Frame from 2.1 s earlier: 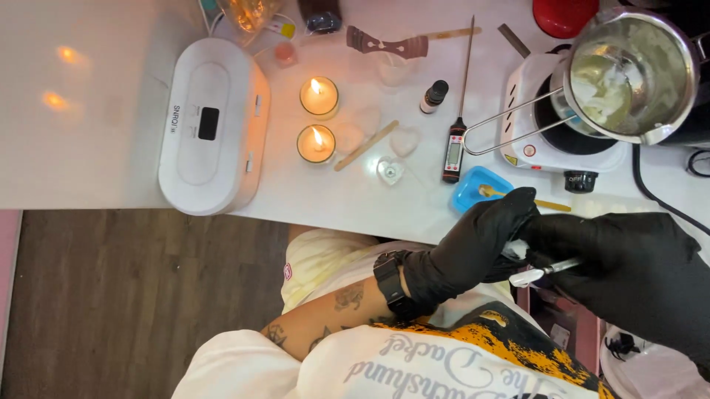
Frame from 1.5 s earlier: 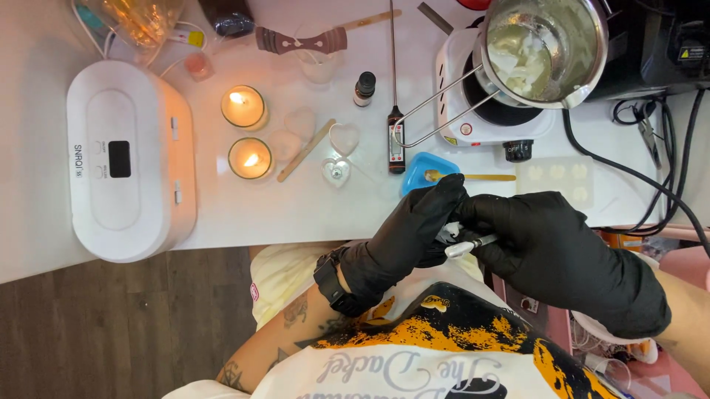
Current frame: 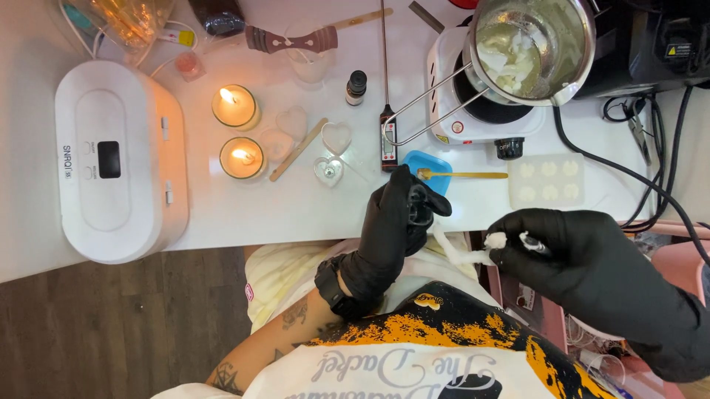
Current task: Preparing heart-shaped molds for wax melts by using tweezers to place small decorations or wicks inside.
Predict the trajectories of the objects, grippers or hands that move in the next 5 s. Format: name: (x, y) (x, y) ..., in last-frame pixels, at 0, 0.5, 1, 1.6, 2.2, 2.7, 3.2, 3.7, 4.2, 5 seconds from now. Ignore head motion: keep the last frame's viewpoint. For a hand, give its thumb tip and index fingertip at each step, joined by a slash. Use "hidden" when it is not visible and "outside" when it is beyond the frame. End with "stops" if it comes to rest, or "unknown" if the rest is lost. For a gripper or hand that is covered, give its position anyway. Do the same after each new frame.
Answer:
small metal spatula tool: (532, 243) (650, 156) (588, 20) (580, 12) (452, 192) (432, 181) (421, 191) (425, 192) (433, 190) (419, 211)
empty clear heart mold: (419, 206) (422, 205) (411, 219) (412, 217) (429, 203) (424, 189) (415, 199) (415, 199) (420, 194) (399, 208)
white wax strip: (464, 253) (566, 160) (536, 33) (516, 42) (516, 42) (516, 42) (516, 42) (516, 42) (516, 42) hidden
left hand: (413, 170)/(446, 213) (409, 162)/(457, 208) (411, 196)/(435, 204) (406, 181)/(434, 215) (410, 174)/(446, 189) (404, 165)/(447, 171) (386, 160)/(433, 179) (403, 163)/(443, 174) (423, 171)/(457, 153) (398, 161)/(411, 187)
right hand: (501, 254)/(493, 241) (591, 178)/(590, 162) (572, 29)/(587, 7) (565, 26)/outside (494, 233)/(474, 190) (474, 223)/(457, 190) (458, 218)/(448, 198) (453, 214)/(453, 196) (458, 207)/(456, 190) (453, 248)/(453, 227)

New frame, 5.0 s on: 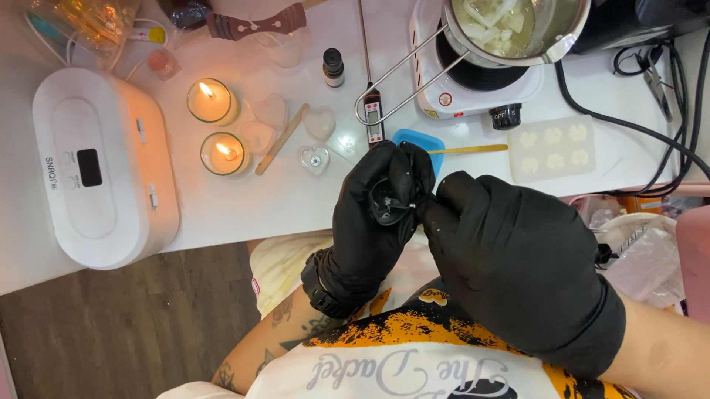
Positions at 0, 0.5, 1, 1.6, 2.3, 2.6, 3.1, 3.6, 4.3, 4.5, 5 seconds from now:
small metal spatula tool: (406, 205) (398, 214) (388, 235) (416, 212) (411, 229) (413, 219) (407, 223) (426, 217) outside outside outside
empty clear heart mold: (387, 203) (385, 209) (390, 214) (402, 212) (401, 220) (396, 214) (398, 217) (406, 203) (362, 231) (359, 231) (365, 231)
left hand: (383, 153)/(398, 179) (365, 159)/(394, 177) (382, 189)/(398, 160) (420, 197)/(425, 176) (425, 231)/(418, 166) (424, 217)/(416, 162) (428, 231)/(417, 160) (442, 218)/(421, 154) (350, 191)/(374, 196) (350, 194)/(373, 205) (355, 193)/(379, 208)
right hand: (446, 241)/(443, 220) (431, 245)/(427, 226) (423, 263)/(421, 238) (462, 239)/(468, 212) (440, 243)/(439, 222) (454, 255)/(446, 225) (440, 247)/(429, 225) (448, 229)/(457, 220) outside outside (622, 27)/outside

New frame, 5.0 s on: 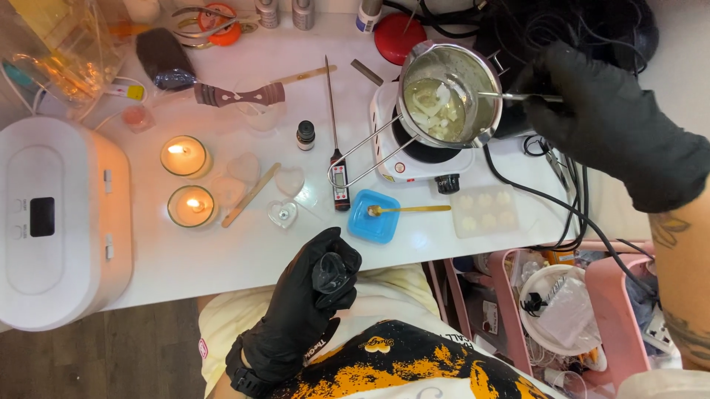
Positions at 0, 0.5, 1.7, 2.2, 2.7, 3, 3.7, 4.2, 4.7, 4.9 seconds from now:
small metal spatula tool: (524, 96) (508, 218) (504, 156) (481, 178) (458, 201) (426, 219) (444, 228) (427, 227) (409, 233) (414, 229)
empty clear heart mold: (330, 274) (348, 271) hidden hidden hidden hidden hidden hidden hidden hidden
clear heart mold with metal wick tab: (283, 213) (283, 213) (283, 213) (283, 213) (283, 213) (283, 213) (283, 213) (280, 223) (298, 247) (291, 237)
left hand: (320, 238)/(342, 251) (331, 226)/(366, 255) (249, 253)/(271, 270) (213, 261)/(243, 272) (233, 275)/(241, 278) (249, 268)/(251, 271) (317, 244)/(274, 196) (299, 228)/(267, 208) (321, 252)/(285, 225) (312, 242)/(282, 220)
right hand: (519, 114)/(524, 73) (493, 232)/(486, 203) (487, 171)/(509, 154) unknown

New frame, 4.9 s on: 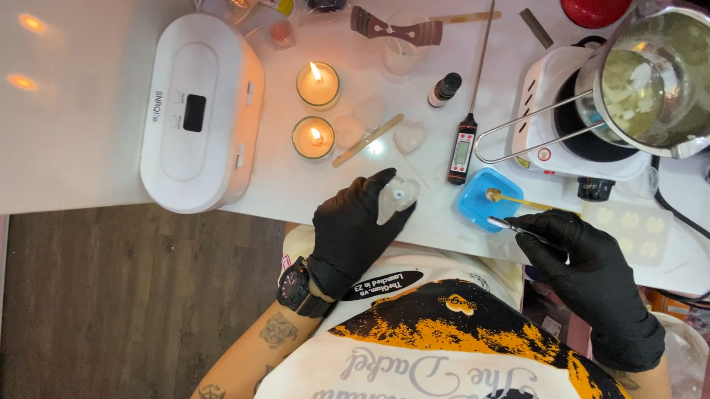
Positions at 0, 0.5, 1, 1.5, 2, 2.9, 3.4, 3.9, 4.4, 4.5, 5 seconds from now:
small metal spatula tool: (516, 229) (521, 236) (530, 233) (543, 245) (386, 152) (393, 136) (412, 223) (465, 223) (460, 215) (458, 216) (460, 208)
wax-filled heart mold: (348, 132) (348, 132) (348, 132) (348, 132) (348, 132) (363, 139) (380, 216) (400, 222) (422, 219) stops
left hand: (411, 207)/(392, 174) (402, 205)/(373, 160) (262, 303)/(257, 286) (280, 315)/(280, 315) (329, 227)/(330, 244) (341, 238)/(349, 239) (377, 216)/(389, 187) (403, 202)/(426, 220) (445, 214)/(449, 209) (441, 208)/(452, 207) (401, 176)/(452, 197)
right hand: (525, 249)/(524, 227) (529, 255)/(530, 233) (538, 252)/(538, 231) (549, 262)/(548, 238) (389, 166)/(381, 124) (373, 163)/(378, 120) (395, 246)/(393, 183) (482, 244)/(479, 214) (486, 233)/(493, 206) (488, 232)/(493, 207) (486, 228)/(490, 201)

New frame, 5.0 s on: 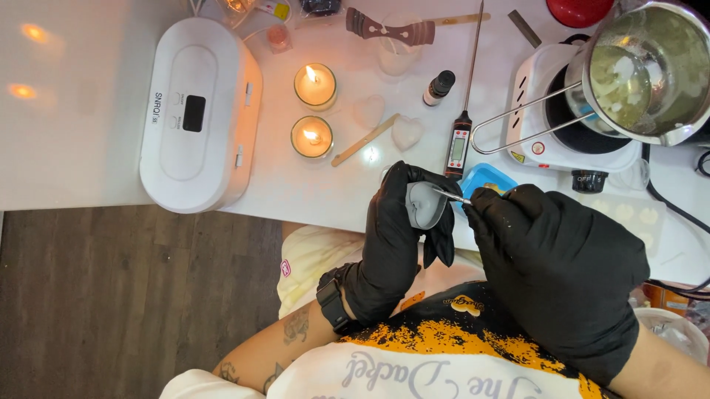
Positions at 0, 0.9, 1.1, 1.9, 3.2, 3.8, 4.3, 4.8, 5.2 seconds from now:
small metal spatula tool: (457, 198) (426, 180) (428, 183) (448, 190) (435, 176) (455, 162) (462, 163) (458, 158) (466, 159)
wax-filled heart mold: (424, 205) (406, 189) (402, 193) (404, 189) (418, 189) (405, 157) (414, 162) (405, 162) (404, 147)
left hand: (399, 169)/(449, 189) (376, 158)/(424, 159) (386, 153)/(425, 169) (376, 138)/(437, 170) (404, 142)/(437, 175) (413, 153)/(423, 112) (438, 181)/(448, 141) (430, 177)/(441, 151) (426, 161)/(438, 124)
right hand: (482, 218)/(486, 191) (459, 193)/(453, 167) (464, 202)/(453, 174) (474, 212)/(492, 203) (465, 194)/(470, 179) (494, 206)/(481, 149) (524, 213)/(500, 141) (516, 212)/(489, 143) (499, 195)/(493, 146)

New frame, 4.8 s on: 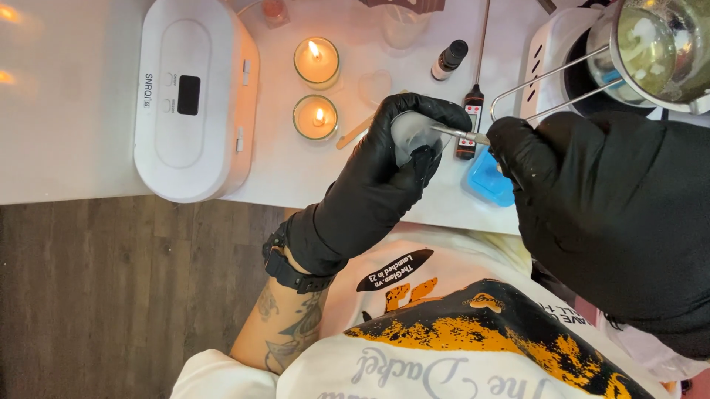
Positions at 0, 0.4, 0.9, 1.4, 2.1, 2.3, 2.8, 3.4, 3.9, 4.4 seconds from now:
small metal spatula tool: (468, 135) (479, 134) (452, 115) (453, 123) (447, 123) (442, 120) (440, 116) (437, 127) (446, 129) (437, 132)
wax-filled heart mold: (417, 136) (417, 120) (417, 120) (418, 137) (422, 140) (417, 132) (410, 130) (409, 138) (416, 141) (413, 133)
left hand: (439, 155)/(451, 126) (435, 139)/(447, 98) (439, 135)/(444, 101) (441, 155)/(440, 115) (442, 161)/(439, 115) (440, 153)/(437, 113) (430, 155)/(430, 109) (422, 156)/(432, 115) (432, 157)/(444, 124) (428, 150)/(438, 113)
right hand: (530, 189)/(501, 117) (514, 172)/(509, 119) (507, 155)/(502, 104) (526, 173)/(514, 98) (531, 140)/(494, 82) (502, 147)/(476, 84) (495, 160)/(473, 86) (492, 149)/(488, 94) (491, 166)/(485, 109) (481, 149)/(494, 137)

